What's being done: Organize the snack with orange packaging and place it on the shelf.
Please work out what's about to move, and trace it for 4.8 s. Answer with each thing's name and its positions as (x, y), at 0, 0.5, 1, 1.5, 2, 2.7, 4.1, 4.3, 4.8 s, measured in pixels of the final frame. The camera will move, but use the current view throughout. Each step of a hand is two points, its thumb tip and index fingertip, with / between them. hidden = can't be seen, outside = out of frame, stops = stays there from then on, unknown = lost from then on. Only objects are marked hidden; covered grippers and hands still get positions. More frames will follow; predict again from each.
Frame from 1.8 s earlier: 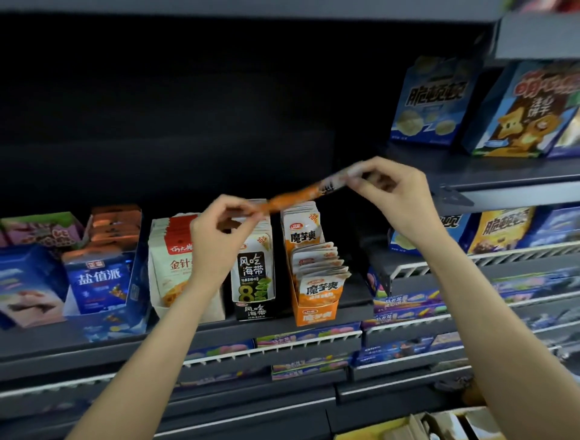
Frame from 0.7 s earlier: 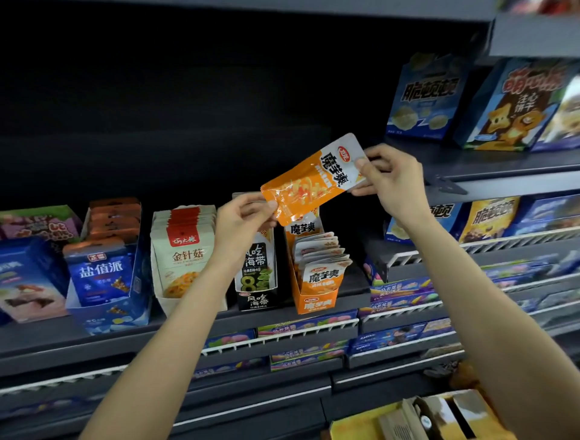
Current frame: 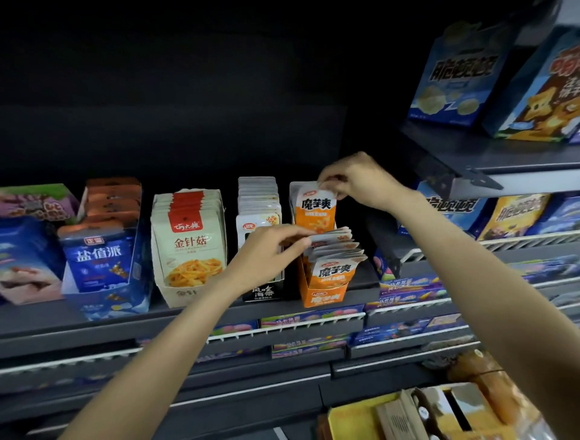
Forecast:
orange and white snack packet: hidden hidden (328, 229) (341, 179) (322, 179) (328, 195) (326, 202) (318, 216) (318, 212)
left hand: (309, 239)/(317, 230) (306, 230)/(314, 225) (307, 224)/(311, 220) (316, 210)/(317, 195) (280, 188)/(275, 182) (268, 202)/(277, 193) (300, 209)/(300, 199) (300, 214)/(297, 201) (294, 206)/(296, 196)
right hand: (323, 184)/(323, 187) (321, 196)/(330, 184) (340, 222)/(332, 222) (368, 163)/(368, 167) (374, 168)/(366, 175) (376, 194)/(369, 181) (334, 170)/(330, 170) (315, 198)/(315, 196) (330, 204)/(326, 201)

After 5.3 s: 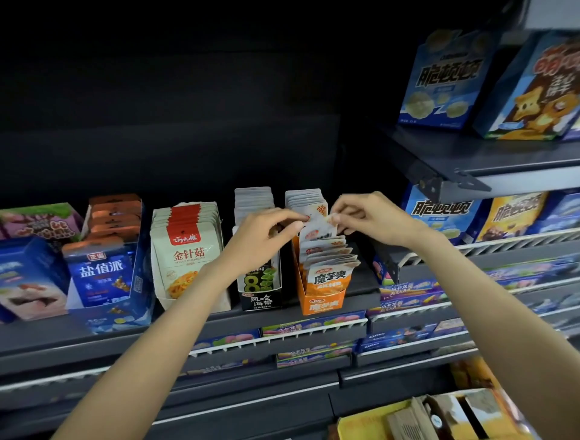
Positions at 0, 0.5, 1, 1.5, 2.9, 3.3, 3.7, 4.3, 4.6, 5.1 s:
orange and white snack packet: (318, 230) (318, 177) (291, 199) (281, 203) (304, 231) (310, 236) (310, 236) (310, 236) (310, 236) hidden
orange and white snack packet: hidden hidden hidden hidden hidden hidden (320, 247) (342, 180) (321, 203) (315, 222)
left hand: (300, 224)/(309, 216) (296, 205)/(294, 192) (268, 214)/(262, 202) (245, 213)/(243, 206) (310, 261)/(311, 243) (308, 262)/(310, 248) (310, 268)/(311, 253) (305, 248)/(314, 251) (253, 211)/(290, 221) (272, 238)/(268, 216)
right hand: (332, 221)/(329, 222) (362, 147)/(357, 147) (339, 170)/(341, 175) (338, 189)/(337, 183) (312, 205)/(311, 204) (333, 216)/(328, 208) (334, 242)/(325, 236) (383, 155)/(380, 154) (370, 174)/(365, 167) (368, 206)/(356, 212)

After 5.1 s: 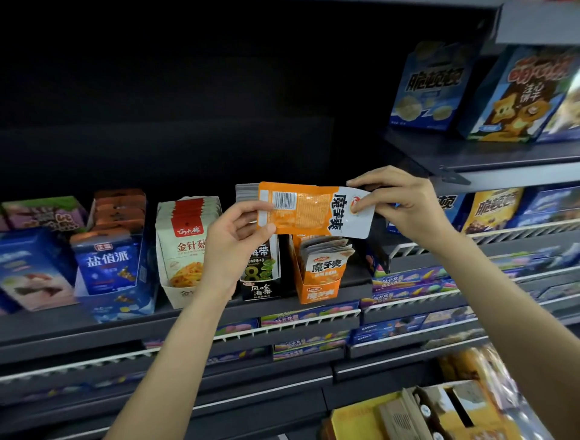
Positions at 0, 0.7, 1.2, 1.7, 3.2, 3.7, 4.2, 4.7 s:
orange and white snack packet: (315, 210) (332, 183) (307, 226) (308, 221) (306, 224) (306, 224) hidden hidden
orange and white snack packet: hidden hidden hidden hidden (311, 180) (306, 180) (314, 194) (311, 225)
left hand: (274, 227)/(272, 206) (301, 218)/(287, 200) (315, 252)/(314, 242) (299, 241)/(307, 233) (273, 167)/(268, 144) (267, 170)/(260, 147) (288, 169)/(298, 153) (301, 214)/(312, 203)
right hand: (362, 198)/(352, 204) (367, 160)/(366, 157) (310, 214)/(311, 208) (314, 216)/(321, 206) (338, 193)/(331, 182) (337, 201)/(333, 196) (348, 219)/(340, 212) (348, 242)/(338, 235)

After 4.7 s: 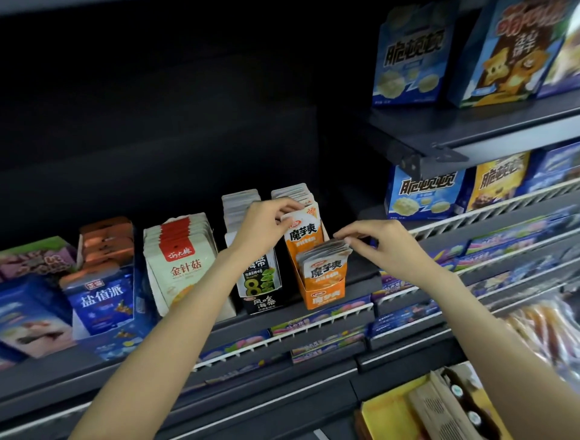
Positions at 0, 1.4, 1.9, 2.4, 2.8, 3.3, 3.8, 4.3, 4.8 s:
orange and white snack packet: (304, 229) (297, 248) (297, 248) (297, 248) hidden hidden hidden hidden hidden
orange and white snack packet: hidden (289, 220) (273, 228) (317, 183) (296, 232) (295, 239) (292, 243) stops
orange and white snack packet: hidden hidden hidden hidden hidden hidden (318, 239) (303, 233) (271, 183)
left hand: (293, 217)/(302, 204) (254, 219)/(246, 200) (238, 211)/(228, 194) (279, 217)/(292, 221) (311, 261)/(313, 255) (300, 262)/(308, 253) (295, 242)/(299, 235) (283, 231)/(281, 227) (223, 168)/(221, 168)
right hand: (345, 240)/(334, 234) (349, 187)/(334, 189) (343, 202)/(329, 194) (366, 145)/(370, 148) (328, 190)/(329, 189) (310, 221)/(320, 207) (353, 247)/(339, 235) (353, 263)/(343, 249) (366, 256)/(341, 236)

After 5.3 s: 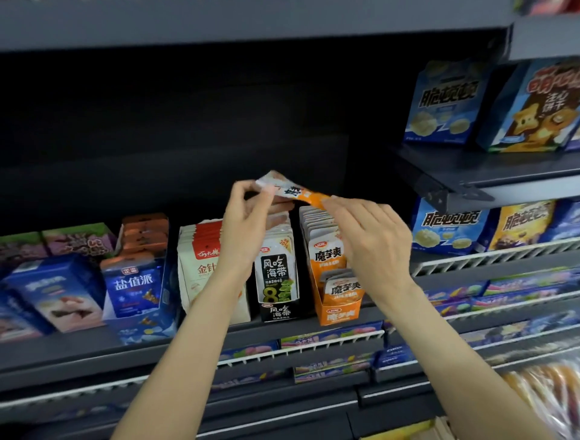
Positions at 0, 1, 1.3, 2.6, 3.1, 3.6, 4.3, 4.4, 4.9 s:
orange and white snack packet: (295, 191) (311, 201) (314, 211) (330, 251) hidden hidden hidden hidden hidden
orange and white snack packet: hidden hidden hidden hidden (320, 235) (293, 209) (306, 232) (307, 230) (301, 207)
left hand: (269, 184)/(270, 185) (285, 199)/(281, 180) (289, 202)/(288, 186) (317, 275)/(327, 262) (292, 213)/(294, 217) (251, 203)/(259, 203) (281, 208)/(273, 191) (282, 207)/(275, 191) (280, 197)/(279, 186)
right hand: (338, 214)/(330, 197) (329, 235)/(325, 215) (354, 276)/(353, 245) (359, 285)/(350, 263) (361, 279)/(351, 259) (324, 239)/(316, 218) (336, 251)/(328, 239) (338, 252)/(329, 237) (330, 257)/(318, 234)

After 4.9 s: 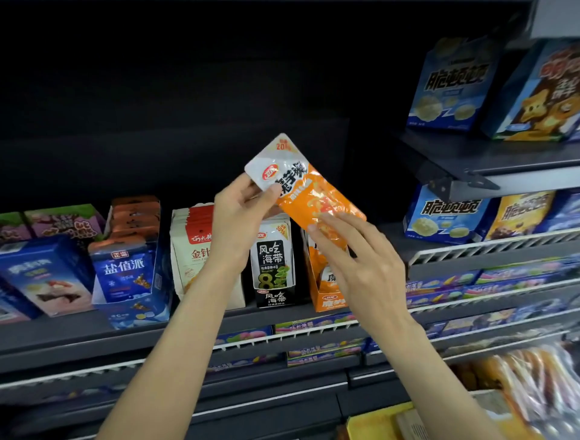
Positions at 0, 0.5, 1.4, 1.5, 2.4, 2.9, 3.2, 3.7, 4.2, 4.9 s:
orange and white snack packet: (304, 191) (324, 227) (340, 241) (340, 241) (340, 241) (340, 241) (340, 241) (340, 241) (340, 241) hidden
orange and white snack packet: hidden hidden hidden hidden (310, 221) (294, 176) (311, 182) (328, 189) (296, 188) (330, 245)
left hand: (279, 181)/(279, 168) (306, 214)/(306, 193) (324, 268)/(340, 253) (325, 268)/(338, 257) (296, 195)/(289, 195) (248, 168)/(251, 169) (266, 177)/(277, 161) (291, 181)/(298, 166) (285, 181)/(284, 171) (323, 255)/(329, 227)
right hand: (329, 244)/(318, 220) (354, 272)/(345, 255) (357, 276)/(346, 252) (359, 278)/(349, 252) (359, 253)/(356, 235) (316, 209)/(313, 193) (338, 204)/(336, 192) (351, 212)/(353, 198) (335, 253)/(333, 237) (362, 267)/(351, 253)

